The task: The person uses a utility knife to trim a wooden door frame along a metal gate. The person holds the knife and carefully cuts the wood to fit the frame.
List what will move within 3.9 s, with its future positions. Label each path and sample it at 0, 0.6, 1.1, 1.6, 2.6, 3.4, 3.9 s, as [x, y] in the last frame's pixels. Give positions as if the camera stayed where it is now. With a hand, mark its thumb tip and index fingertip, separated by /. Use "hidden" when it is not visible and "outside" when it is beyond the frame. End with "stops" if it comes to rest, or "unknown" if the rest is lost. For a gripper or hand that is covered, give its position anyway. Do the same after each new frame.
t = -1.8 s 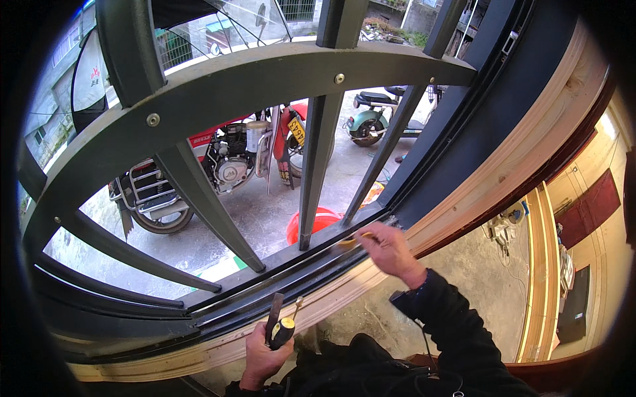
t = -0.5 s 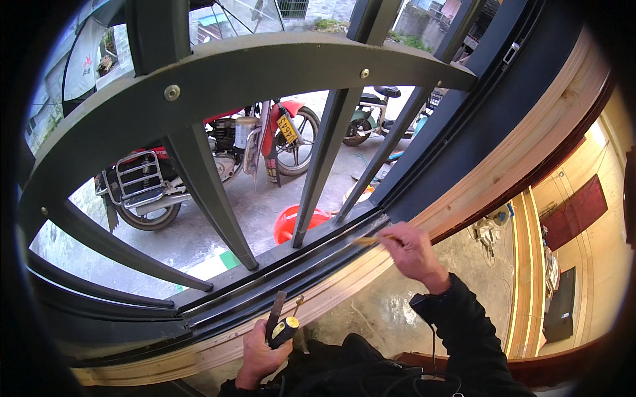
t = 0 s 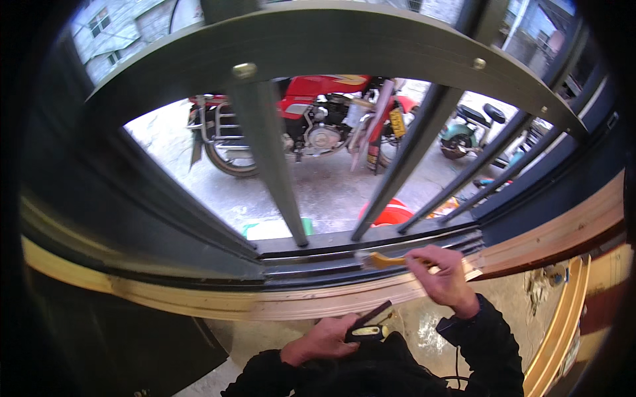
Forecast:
small yellow-handled paintbrush: [383, 260] [315, 274] [198, 303] [113, 277] [117, 279] [102, 270] [108, 270]
black and yellow screwdriver: [366, 332] [329, 343] [290, 351] [212, 359] [219, 354] [220, 345] [207, 353]
flat metal file: [372, 316] [328, 328] [284, 338] [206, 347] [213, 343] [212, 334] [201, 343]
small gold spoon: [388, 317] [344, 327] [271, 342] [213, 345] hidden hidden [211, 345]
left hand: [359, 343]/[360, 322] [327, 356]/[323, 337] [289, 365]/[285, 347] [213, 370]/[211, 356] [220, 366]/[211, 343] [219, 356]/[217, 345] [213, 367]/[207, 349]
right hand: [410, 262]/[409, 257] [332, 288]/[330, 284] [215, 308]/[211, 308] [125, 286]/[121, 282] [119, 278]/[119, 275] [107, 271]/[107, 269] [109, 267]/[112, 267]

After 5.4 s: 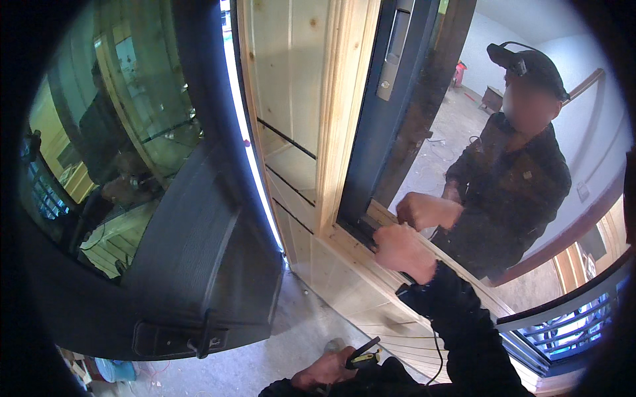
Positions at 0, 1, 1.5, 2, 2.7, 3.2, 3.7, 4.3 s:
small yellow-handled paintbrush: hidden [412, 266] [488, 293] hidden hidden [463, 317] [484, 327] [491, 332]
black and yellow screwdriver: [363, 359] [387, 367] [386, 367] [388, 362] [422, 312] [418, 309] [417, 300] [406, 297]
flat metal file: [365, 347] [392, 356] [393, 356] [394, 351] [435, 301] [431, 299] [429, 295] [417, 292]
left hand: [356, 371]/[358, 356] [380, 377]/[381, 360] [381, 378]/[384, 362] [382, 373]/[383, 357] [410, 309]/[416, 301] [407, 303]/[416, 298] [406, 297]/[414, 293] [396, 294]/[404, 288]
right hand: [376, 245]/[380, 243] [424, 272]/[426, 271] [470, 316]/[471, 312] [455, 309]/[454, 307] [500, 348]/[500, 346] [471, 327]/[472, 326] [492, 337]/[491, 336] [494, 342]/[496, 338]

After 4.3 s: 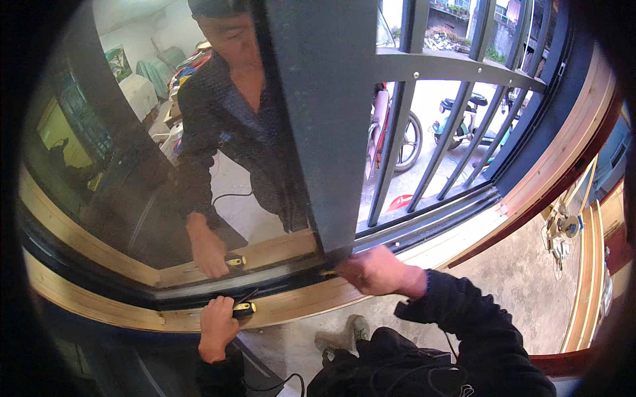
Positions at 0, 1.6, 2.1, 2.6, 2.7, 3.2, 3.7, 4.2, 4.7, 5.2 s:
small yellow-handled paintbrush: [330, 273] [411, 239] [415, 240] [440, 224] [437, 224] [421, 222] [402, 219] [386, 226] [353, 239] [371, 231]
black and yellow screwdriver: [241, 310] [326, 302] [352, 298] [374, 285] [377, 283] [396, 274] [405, 274] [408, 274] [405, 277] [404, 278]
flat metal file: [246, 297] [336, 290] [361, 286] [381, 271] [384, 269] [402, 262] [409, 261] hidden hidden hidden
left hand: [231, 317]/[230, 308] [309, 303]/[311, 297] [335, 303]/[335, 295] [362, 293]/[362, 283] [366, 289]/[366, 281] [382, 281]/[383, 272] [390, 278]/[391, 272] stops
right hand: [349, 275]/[347, 270] [419, 232]/[421, 233] [423, 232]/[424, 232] [448, 216]/[446, 217] [471, 206]/[474, 206] [483, 195]/[489, 197] [412, 221]/[410, 216] [393, 229]/[396, 225] [368, 239]/[368, 238] [381, 233]/[382, 232]

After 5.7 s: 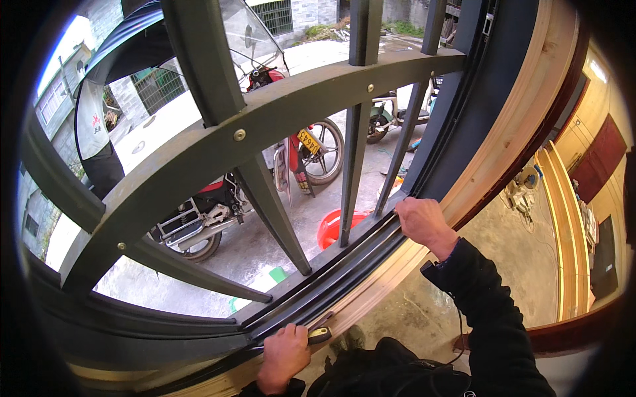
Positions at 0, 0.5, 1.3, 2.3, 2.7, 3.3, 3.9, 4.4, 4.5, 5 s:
small yellow-handled paintbrush: [396, 211] [395, 207] [386, 225] [371, 253] [331, 286] [339, 289] [345, 272] [351, 300] [351, 303] [347, 304]
black and yellow screwdriver: [317, 335] [324, 333] [297, 306] [271, 322] [275, 321] [280, 326] [276, 326] [277, 329] [276, 329] [269, 332]
flat metal file: [320, 322] [329, 319] [291, 297] [264, 313] [266, 313] [270, 318] [265, 320] [269, 322] [267, 322] [263, 333]
small gold spoon: hidden hidden hidden [276, 297] [286, 295] [293, 290] [301, 328] [303, 336] [301, 337] [300, 341]
left hand: [305, 346]/[301, 337] [311, 342]/[308, 334] [297, 322]/[283, 317] [278, 332]/[262, 326] [282, 331]/[267, 324] [286, 338]/[268, 335] [278, 339]/[267, 342] [263, 340]/[262, 340] [261, 342]/[260, 341] [256, 347]/[252, 347]
right hand: [398, 216]/[399, 216] [397, 208]/[398, 208] [391, 223]/[392, 223] [367, 259]/[381, 259] [324, 290]/[337, 287] [298, 310]/[292, 304] [311, 307]/[309, 302] [319, 331]/[318, 327] [317, 333]/[317, 328] [315, 333]/[313, 328]

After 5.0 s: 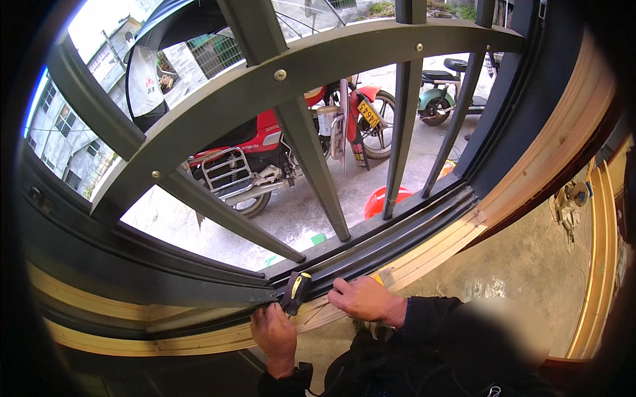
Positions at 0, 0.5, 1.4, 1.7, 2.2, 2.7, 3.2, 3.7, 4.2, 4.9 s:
small yellow-handled paintbrush: [378, 279] [419, 272] [485, 247] [475, 239] [474, 247] [471, 246] [470, 246] [470, 247] [463, 253] [461, 252]
flat metal file: [288, 293] [286, 309] hidden hidden hidden hidden hidden hidden hidden hidden
small gold spoon: [322, 308] [360, 298] [440, 213] [429, 210] [449, 200] [452, 203] [453, 201] [454, 201] [468, 242] [441, 213]
left hand: [277, 306]/[274, 305] [357, 309]/[352, 300] [424, 221]/[417, 224] [413, 220]/[410, 225] [437, 202]/[432, 210] [442, 204]/[437, 213] [443, 200]/[442, 213] [441, 199]/[442, 212] [452, 240]/[449, 245] [430, 213]/[420, 221]
right hand: [339, 303]/[338, 297] [379, 294]/[381, 288] [507, 245]/[490, 232] [484, 236]/[473, 225] [474, 245]/[475, 243] [468, 251]/[472, 248] [467, 252]/[471, 251] [467, 251]/[471, 251] [457, 263]/[463, 262] [453, 265]/[459, 266]

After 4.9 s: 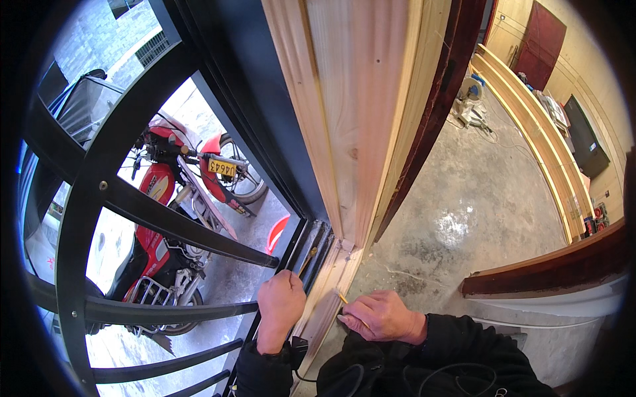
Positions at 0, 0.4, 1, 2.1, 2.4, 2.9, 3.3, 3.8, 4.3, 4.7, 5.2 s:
small gold spoon: [307, 262] [317, 241] [319, 241] [311, 260] [314, 253] [318, 246] [320, 233] [321, 236] [322, 234] [320, 236] [340, 265]
left hand: [294, 273]/[292, 283] [308, 253]/[313, 256] [310, 252]/[320, 256] [298, 273]/[304, 272] [304, 266]/[307, 259] [302, 268]/[309, 257] [308, 256]/[315, 246] [309, 261]/[316, 243] [311, 260]/[315, 242] [311, 259]/[314, 243] [326, 293]/[333, 270]

